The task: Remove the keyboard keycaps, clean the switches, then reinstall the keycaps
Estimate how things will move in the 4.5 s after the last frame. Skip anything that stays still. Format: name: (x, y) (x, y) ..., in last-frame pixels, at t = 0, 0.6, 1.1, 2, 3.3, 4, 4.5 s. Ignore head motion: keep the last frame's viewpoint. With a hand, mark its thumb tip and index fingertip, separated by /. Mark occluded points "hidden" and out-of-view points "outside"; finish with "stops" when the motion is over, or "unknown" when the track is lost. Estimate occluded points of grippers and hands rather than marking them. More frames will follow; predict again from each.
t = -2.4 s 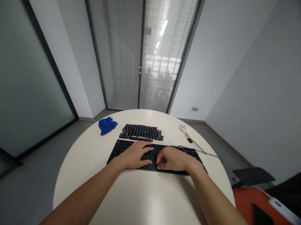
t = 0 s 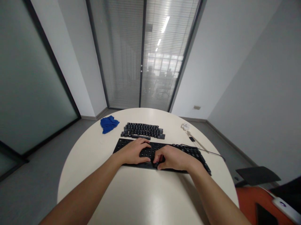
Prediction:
long black spacebar keycap: (142, 137) (142, 137) (142, 137) (142, 137) (141, 138) (144, 137) (147, 154)
right hand: (159, 168)/(155, 165) (160, 167)/(154, 165) (159, 166)/(155, 163) (158, 167)/(155, 165) (161, 170)/(156, 169) (159, 170)/(157, 164) (156, 154)/(155, 151)

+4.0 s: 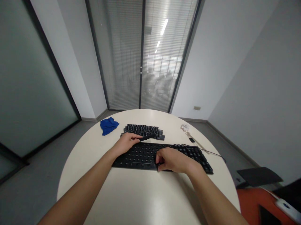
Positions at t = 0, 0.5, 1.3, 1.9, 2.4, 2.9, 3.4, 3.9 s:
long black spacebar keycap: (144, 138) (147, 155) (145, 164) (145, 164) (145, 165) stops
left hand: (139, 140)/(143, 138) (140, 156)/(143, 154) (137, 164)/(140, 162) (136, 164)/(141, 162) (135, 164)/(140, 163) (135, 165)/(140, 164) (138, 163)/(140, 161) (130, 137)/(133, 135)
right hand: (160, 172)/(157, 165) (157, 155)/(156, 152) (154, 165)/(154, 164) (154, 166)/(151, 162) (154, 168)/(153, 164) (154, 167)/(153, 166) (155, 167)/(153, 165) (159, 167)/(157, 166)

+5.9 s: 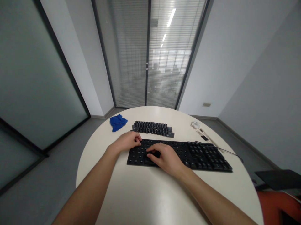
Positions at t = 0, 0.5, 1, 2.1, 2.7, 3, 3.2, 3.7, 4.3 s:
small black keycap: (147, 153) (142, 160) (142, 160) stops
small black keycap: (136, 134) (136, 134) (136, 134) (135, 134) (135, 134) (136, 134) (136, 133) (139, 137) (142, 138)
left hand: (141, 144)/(142, 142) (138, 135)/(138, 135) (132, 133)/(133, 130) (135, 135)/(137, 134) (136, 135)/(137, 133) (136, 135)/(137, 133) (136, 134)/(138, 132) (138, 137)/(140, 136) (141, 139)/(143, 138)
right hand: (149, 155)/(147, 152) (144, 163)/(142, 160) (144, 163)/(143, 160) (143, 159)/(140, 159) (142, 159)/(140, 159) (143, 161)/(140, 161) (143, 162)/(140, 163) (142, 161)/(141, 165) (145, 163)/(142, 164)

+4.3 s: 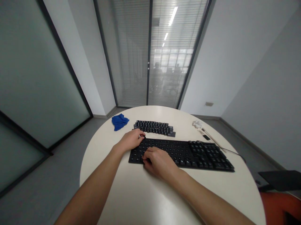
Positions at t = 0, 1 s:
small black keycap: (144, 137) (150, 140)
left hand: (143, 137)/(145, 137) (149, 143)/(152, 139)
right hand: (147, 161)/(145, 162) (155, 147)/(154, 142)

